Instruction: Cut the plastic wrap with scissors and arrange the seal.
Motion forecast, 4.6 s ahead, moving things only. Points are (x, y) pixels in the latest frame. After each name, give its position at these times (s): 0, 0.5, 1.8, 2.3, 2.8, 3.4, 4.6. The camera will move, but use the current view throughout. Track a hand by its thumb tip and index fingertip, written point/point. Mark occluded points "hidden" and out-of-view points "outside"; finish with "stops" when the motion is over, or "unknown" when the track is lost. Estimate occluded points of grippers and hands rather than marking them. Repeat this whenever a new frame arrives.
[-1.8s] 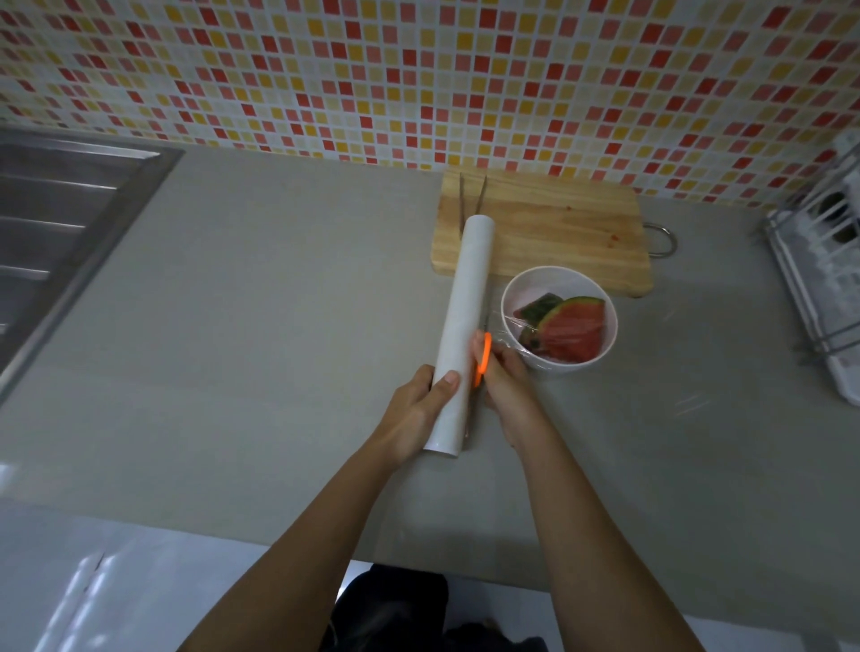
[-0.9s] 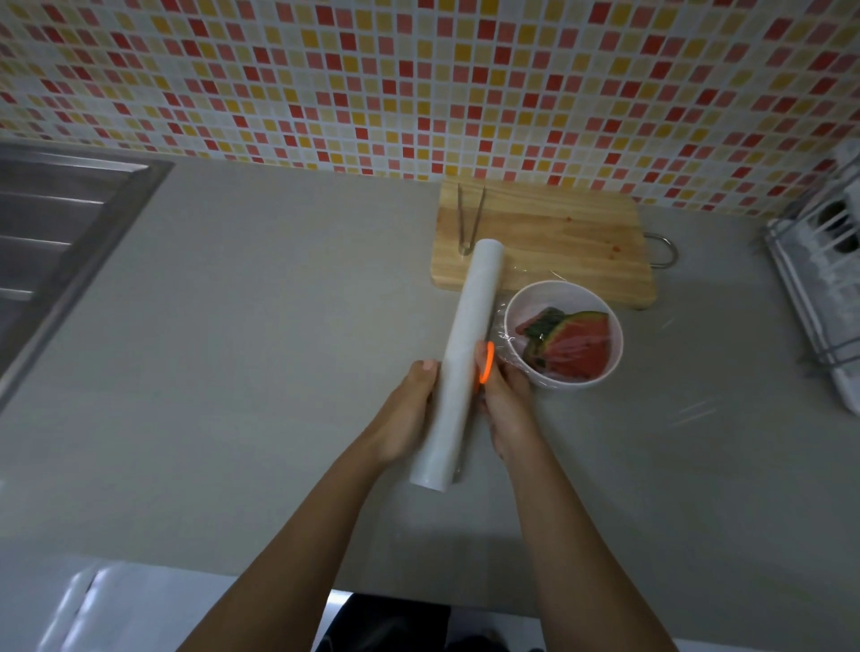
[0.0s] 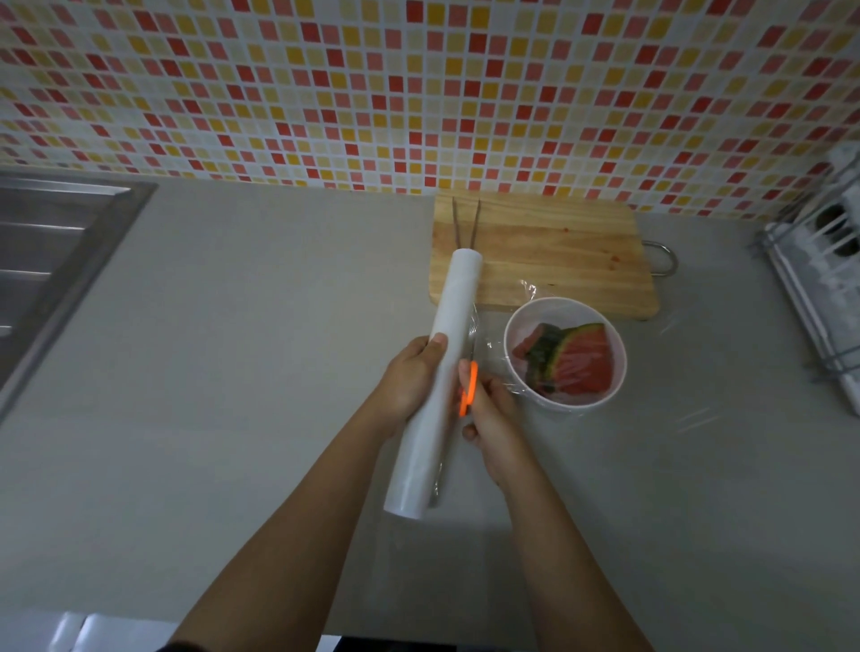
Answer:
white roll of plastic wrap: (438, 374) (428, 372) (345, 371) (343, 383) stops
orange-handled scissors: (473, 368) (467, 352) (407, 348) (399, 378) (401, 387) stops
white bowl of watermelon slices: (566, 354) (566, 354) (566, 354) (566, 354) (568, 351) (533, 385) (528, 395)
left hand: (443, 333)/(452, 355) (433, 334)/(443, 360) (336, 331)/(354, 351) (332, 342)/(329, 346) (322, 322)/(316, 315) (466, 334)/(510, 361) (467, 323)/(489, 351)
right hand: (456, 361)/(457, 381) (453, 342)/(454, 359) (392, 360)/(400, 375) (393, 383)/(408, 390) (527, 325)/(541, 311) (635, 348)/(581, 380) (597, 315)/(561, 348)

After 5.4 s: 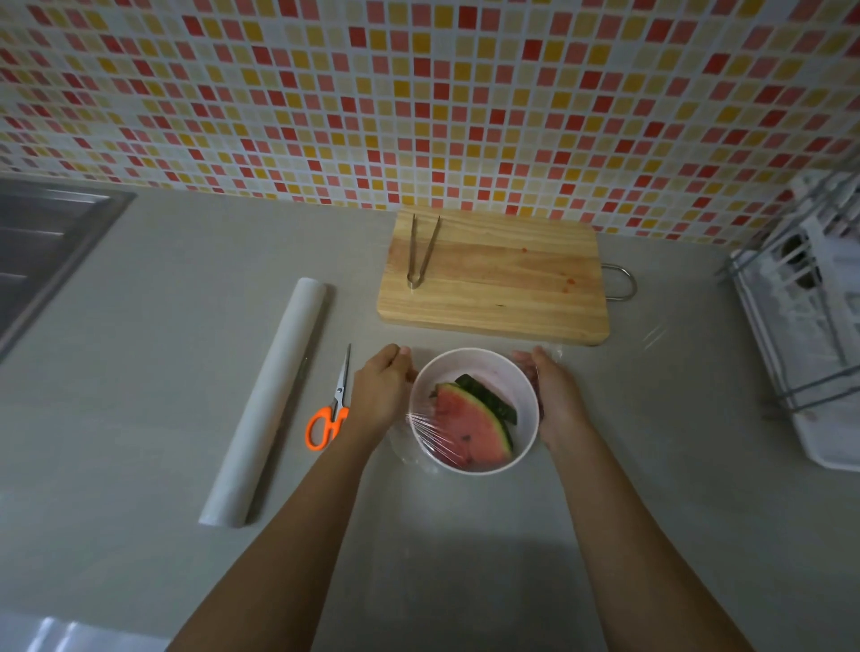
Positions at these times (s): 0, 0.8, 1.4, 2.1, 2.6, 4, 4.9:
left hand: (399, 349)/(410, 375) (408, 333)/(409, 356) (407, 347)/(414, 368) (424, 361)/(438, 376) (408, 383)/(410, 368) (420, 355)/(454, 354) (422, 358)/(451, 357)
right hand: (531, 350)/(502, 362) (533, 333)/(508, 342) (520, 345)/(497, 354) (515, 359)/(506, 355) (504, 353)/(499, 356) (560, 363)/(532, 332) (546, 364)/(505, 369)

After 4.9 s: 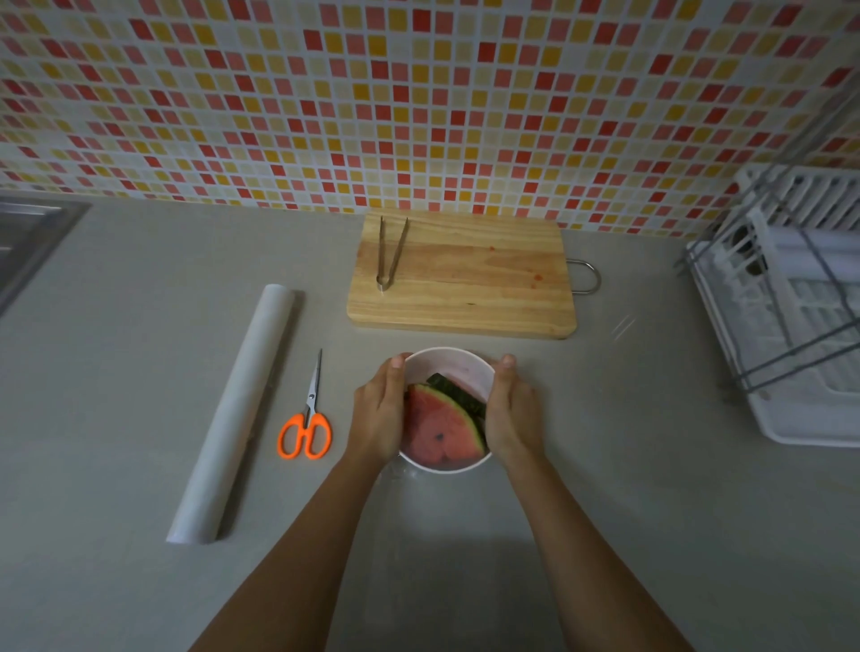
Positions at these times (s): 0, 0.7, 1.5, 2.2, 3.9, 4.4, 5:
left hand: (392, 359)/(422, 357) (387, 358)/(409, 395) (372, 368)/(409, 363) (359, 366)/(394, 374) (381, 379)/(415, 367) (363, 369)/(399, 387) (352, 376)/(380, 398)
right hand: (513, 358)/(477, 366) (505, 348)/(479, 407) (534, 380)/(491, 370) (536, 405)/(545, 399) (514, 364)/(470, 380) (517, 370)/(498, 384) (528, 370)/(472, 396)

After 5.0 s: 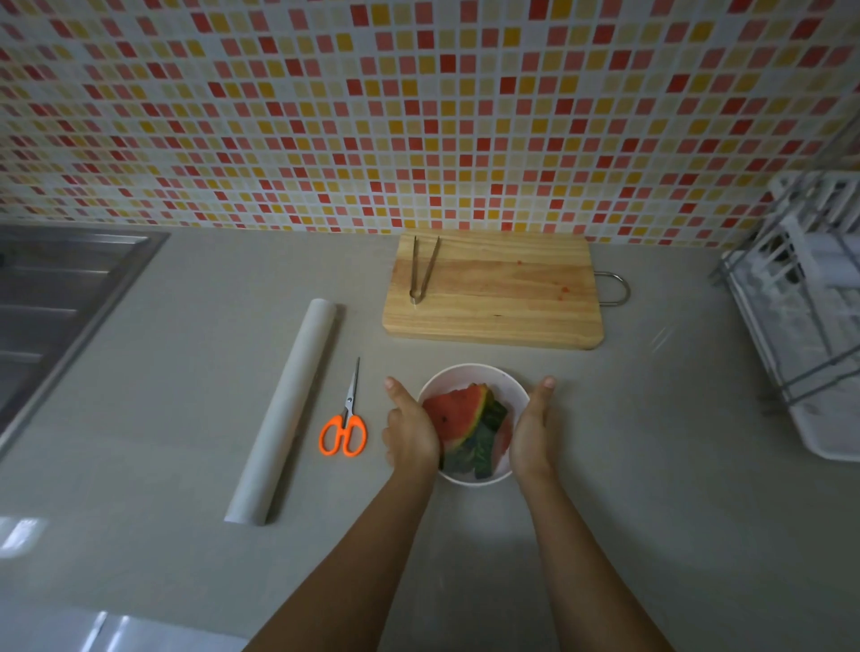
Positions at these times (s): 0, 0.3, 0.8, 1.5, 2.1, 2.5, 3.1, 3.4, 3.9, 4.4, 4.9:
white bowl of watermelon slices: (474, 423) (472, 423) (471, 428) (471, 428) (468, 428) (466, 428) (467, 403) (467, 403) (474, 397) (474, 398) (471, 409)
left hand: (384, 380)/(411, 404) (382, 419)/(424, 420) (384, 399)/(411, 385) (394, 386)/(421, 382) (414, 373)/(453, 394) (379, 400)/(420, 434) (387, 386)/(436, 380) (396, 390)/(443, 382) (400, 370)/(436, 388) (397, 380)/(405, 405) (376, 401)/(411, 403)
right hand: (549, 376)/(497, 402) (543, 380)/(516, 389) (565, 385)/(508, 380) (540, 358)/(496, 365) (513, 355)/(465, 383) (554, 364)/(492, 376) (554, 381)/(498, 372) (545, 385)/(491, 372) (547, 366)/(483, 375) (546, 364)/(489, 377) (556, 395)/(533, 396)

